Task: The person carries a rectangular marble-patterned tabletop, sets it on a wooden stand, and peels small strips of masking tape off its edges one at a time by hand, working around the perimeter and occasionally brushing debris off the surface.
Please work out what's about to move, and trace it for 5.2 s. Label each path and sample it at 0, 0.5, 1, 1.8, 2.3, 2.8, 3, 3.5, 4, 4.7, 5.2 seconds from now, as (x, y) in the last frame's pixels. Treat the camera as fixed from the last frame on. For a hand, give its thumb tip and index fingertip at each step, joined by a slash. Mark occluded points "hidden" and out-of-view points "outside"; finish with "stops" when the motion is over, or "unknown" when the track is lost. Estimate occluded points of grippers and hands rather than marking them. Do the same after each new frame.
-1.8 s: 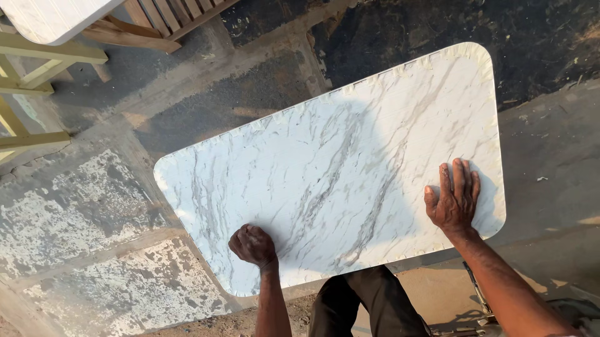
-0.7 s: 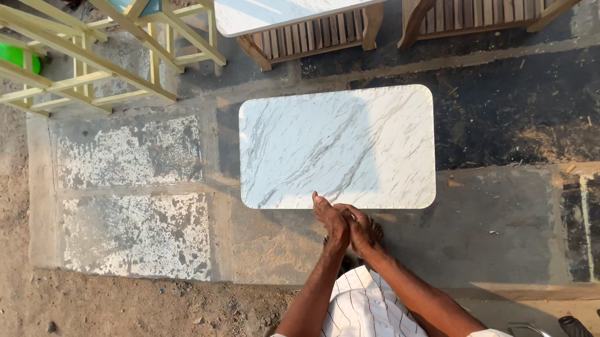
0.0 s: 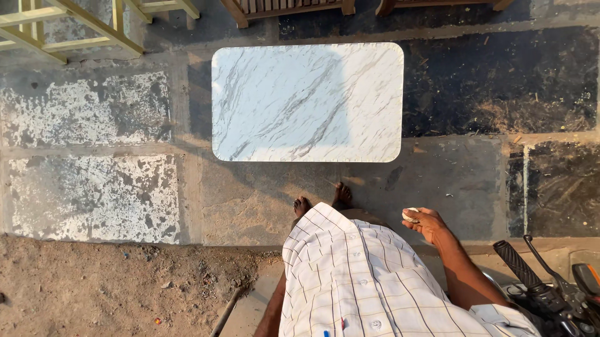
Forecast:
crumpled ball of masking tape: (410, 215) (420, 244) (421, 252) (416, 241) hidden hidden hidden hidden (405, 245) (389, 182) (381, 148)
blue-cased smartphone: hidden hidden hidden (268, 231) (287, 204) (281, 217) (277, 219) hidden hidden hidden hidden
left hand: (305, 278)/(307, 278) (300, 280)/(300, 275) (295, 292)/(293, 283) (247, 230)/(278, 212) (254, 205)/(300, 188) (246, 214)/(297, 197) (249, 213)/(291, 196) (315, 306)/(327, 307) (290, 262)/(291, 256) (310, 239)/(306, 239) (292, 151)/(283, 141)
right hand: (392, 197)/(394, 201) (400, 218)/(402, 224) (407, 228)/(407, 235) (393, 223)/(394, 228) (387, 218)/(385, 219) (383, 221)/(380, 223) (387, 225)/(386, 224) (395, 228)/(392, 228) (378, 229)/(378, 229) (327, 227)/(333, 222) (374, 143)/(374, 137)

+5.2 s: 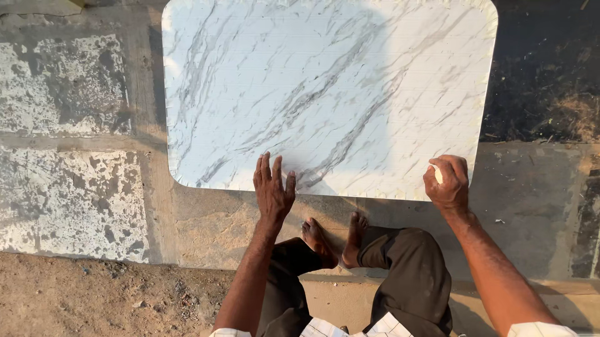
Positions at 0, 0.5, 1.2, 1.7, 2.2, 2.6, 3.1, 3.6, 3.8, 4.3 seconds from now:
crumpled ball of masking tape: (438, 174) (441, 176) (339, 210) (347, 196) (340, 186) (337, 193) stops
left hand: (294, 169)/(280, 152) (285, 160)/(265, 139) (334, 198)/(344, 180) (353, 186)/(361, 185) (345, 172)/(351, 169) (341, 178)/(346, 174) stops
right hand: (427, 164)/(429, 156) (430, 168)/(433, 163) (329, 222)/(345, 209) (475, 200)/(479, 190) (464, 182)/(465, 171) (455, 192)/(458, 183) (456, 192)/(459, 187) (459, 193)/(461, 184) (461, 188)/(464, 188) (459, 188)/(459, 185)

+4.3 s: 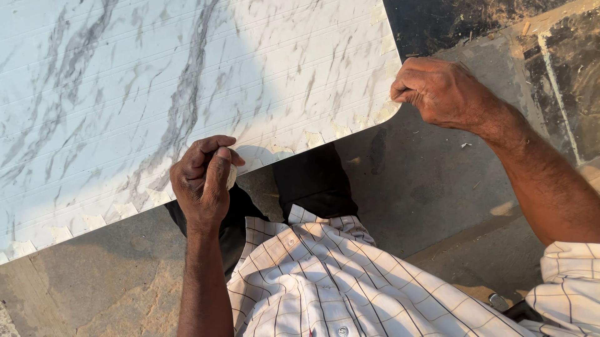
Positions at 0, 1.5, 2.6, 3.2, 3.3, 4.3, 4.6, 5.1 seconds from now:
crumpled ball of masking tape: (231, 176) (228, 176) (223, 179) (204, 185) (215, 190) (315, 199) (285, 173) (251, 153)
small masking tape strip: (393, 99) (402, 109) (406, 112) hidden hidden hidden hidden hidden
left hand: (224, 150)/(232, 143) (219, 151)/(226, 143) (215, 156)/(220, 147) (197, 158)/(208, 149) (212, 161)/(225, 152) (337, 197)/(335, 159) (279, 142)/(292, 137) (245, 120)/(253, 116)
right hand: (400, 99)/(399, 96) (410, 107)/(408, 109) (385, 102)/(391, 108) (363, 109)/(362, 106) (362, 105)/(358, 104) (331, 197)/(320, 176) (390, 128)/(395, 114) (401, 91)/(405, 87)

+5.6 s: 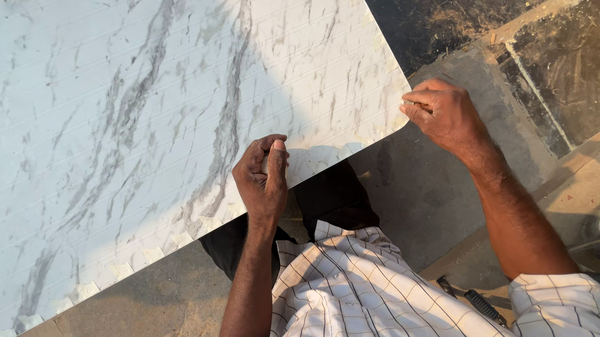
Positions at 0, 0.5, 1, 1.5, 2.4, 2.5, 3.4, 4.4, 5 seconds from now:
crumpled ball of masking tape: (278, 162) (274, 156) (271, 166) (269, 176) (329, 194) (335, 198) (348, 198) hidden hidden
small masking tape strip: (404, 102) (408, 93) (410, 96) (395, 126) (352, 210) (365, 208) hidden hidden hidden
left hand: (279, 144)/(284, 141) (286, 137)/(289, 134) (278, 143)/(282, 141) (261, 151)/(268, 147) (316, 162)/(333, 155) (324, 160)/(340, 154) (343, 172)/(353, 155) (293, 143)/(295, 134) (291, 142)/(293, 131)
right hand: (406, 103)/(408, 98) (401, 96)/(413, 96) (414, 89)/(413, 87) (379, 122)/(373, 116) (364, 225)/(362, 159) (382, 217)/(369, 154) (364, 201)/(371, 176) (402, 126)/(400, 118) (414, 121)/(413, 114)

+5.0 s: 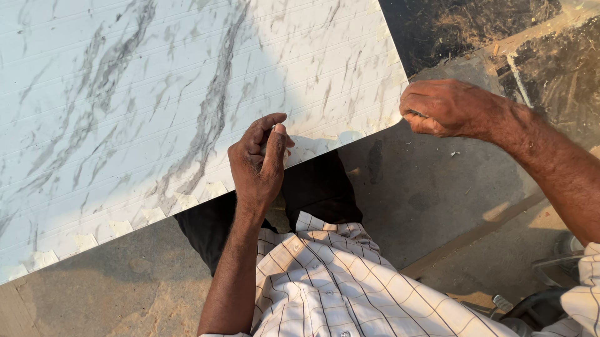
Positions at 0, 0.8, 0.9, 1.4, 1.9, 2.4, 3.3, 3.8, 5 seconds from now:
crumpled ball of masking tape: hidden hidden hidden (262, 157) (331, 171) (290, 159) (279, 156) (277, 158) (333, 174)
small masking tape strip: hidden (402, 124) (400, 129) (360, 147) (346, 171) hidden hidden hidden hidden
small masking tape strip: hidden hidden hidden hidden hidden hidden (386, 120) hidden (350, 164)
left hand: (281, 127)/(284, 118) (279, 132)/(283, 123) (277, 133)/(281, 124) (255, 133)/(263, 116) (326, 155)/(331, 132) (277, 136)/(300, 123) (272, 125)/(288, 126) (272, 128)/(286, 126) (319, 162)/(320, 127)
right hand: (407, 122)/(407, 114) (408, 123)/(403, 115) (402, 122)/(401, 123) (356, 146)/(359, 145) (347, 172)/(342, 174) (392, 119)/(387, 109) (394, 121)/(389, 113) (400, 128)/(396, 124) (347, 180)/(351, 171)

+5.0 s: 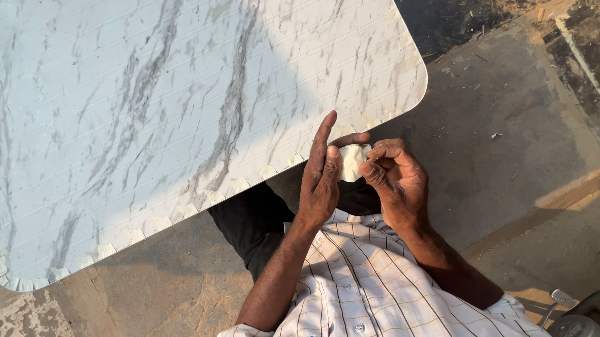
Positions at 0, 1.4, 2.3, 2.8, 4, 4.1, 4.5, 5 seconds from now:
crumpled ball of masking tape: (351, 163) (267, 154) (270, 160) (266, 166) (262, 168) (273, 170) (314, 154) (323, 166)
small masking tape strip: hidden (398, 108) (408, 116) (406, 123) (408, 120) (433, 121) hidden hidden
left hand: (334, 151)/(334, 117) (249, 129)/(269, 118) (262, 154)/(272, 126) (259, 159)/(271, 134) (256, 158)/(267, 128) (269, 164)/(283, 130) (298, 138)/(315, 117) (309, 137)/(317, 118)
right hand: (364, 167)/(369, 158) (404, 97)/(399, 99) (415, 118)/(414, 120) (409, 129)/(406, 133) (409, 115)/(404, 112) (436, 126)/(434, 118) (330, 195)/(324, 147) (326, 155)/(321, 137)

